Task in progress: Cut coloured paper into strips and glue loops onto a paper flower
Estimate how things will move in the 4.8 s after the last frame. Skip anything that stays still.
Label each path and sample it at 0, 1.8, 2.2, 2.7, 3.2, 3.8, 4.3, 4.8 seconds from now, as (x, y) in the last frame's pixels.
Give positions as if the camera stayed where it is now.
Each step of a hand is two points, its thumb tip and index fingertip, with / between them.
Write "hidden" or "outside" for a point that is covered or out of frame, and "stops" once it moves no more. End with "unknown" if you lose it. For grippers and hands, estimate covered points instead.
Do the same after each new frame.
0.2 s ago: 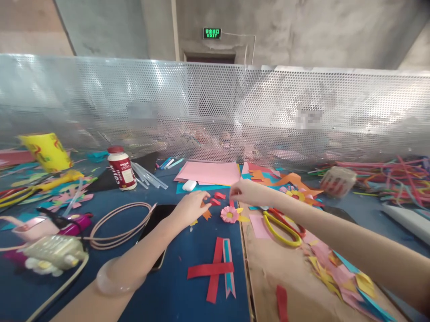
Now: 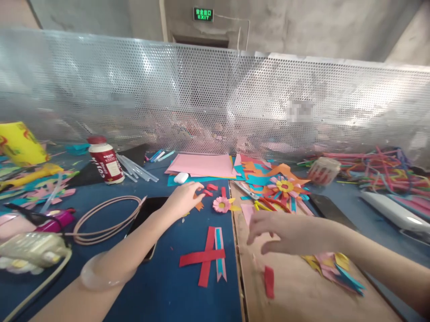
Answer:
red paper loop: (269, 282) hidden (270, 271) (208, 192) stops

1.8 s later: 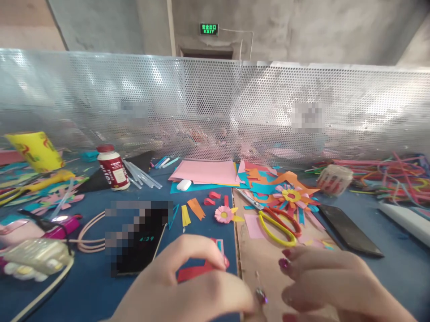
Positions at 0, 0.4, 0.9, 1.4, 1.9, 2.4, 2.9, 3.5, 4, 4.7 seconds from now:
yellow hot glue gun: (51, 181) (51, 181) (51, 181) (51, 181) (51, 181) (51, 181) (51, 181) (51, 181) (51, 181) outside
red paper loop: hidden (271, 300) (210, 201) stops

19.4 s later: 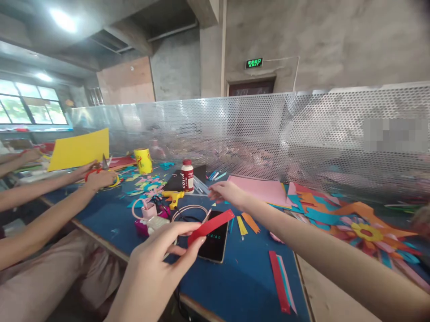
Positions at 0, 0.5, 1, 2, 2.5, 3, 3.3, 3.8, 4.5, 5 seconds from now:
red paper strip: (211, 226) (303, 254) (370, 305) (375, 319) outside outside outside outside outside outside
left hand: (197, 237)/(198, 228) (297, 272)/(300, 260) outside (381, 315)/(366, 316) (383, 315)/(366, 315) (373, 308)/(358, 306) (366, 306)/(359, 302) (363, 305)/(358, 305) (362, 306)/(360, 306) (357, 321)/(355, 287)
right hand: (213, 189)/(208, 193) (332, 266)/(312, 259) (393, 298)/(375, 291) outside/(392, 311) outside outside outside outside outside outside

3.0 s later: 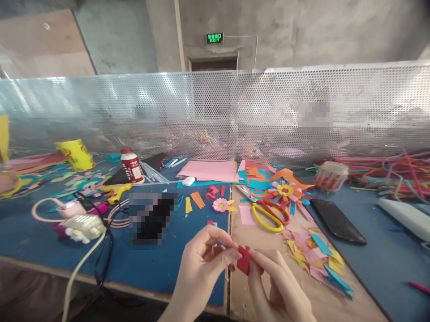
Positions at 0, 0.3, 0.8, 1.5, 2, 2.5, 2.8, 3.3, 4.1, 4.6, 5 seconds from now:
red paper strip: (243, 259) (243, 258) (244, 259) (244, 261) (245, 266) (260, 261) (248, 268) (245, 270) (244, 254) stops
left hand: (239, 248)/(232, 249) (238, 247)/(235, 246) (239, 247)/(239, 248) (238, 248)/(238, 249) (234, 261)/(233, 236) (192, 237)/(204, 241) (229, 270)/(232, 248) (237, 268)/(236, 270) (245, 275)/(240, 274) (234, 277)/(249, 270) (236, 276)/(250, 269)
right hand: (251, 266)/(247, 257) (252, 266)/(246, 257) (251, 269)/(246, 260) (251, 270)/(245, 261) (253, 260)/(251, 261) (269, 254)/(270, 259) (258, 261)/(257, 265) (253, 269)/(251, 268) (276, 272)/(278, 286) (269, 275)/(265, 284) (269, 275)/(261, 276)

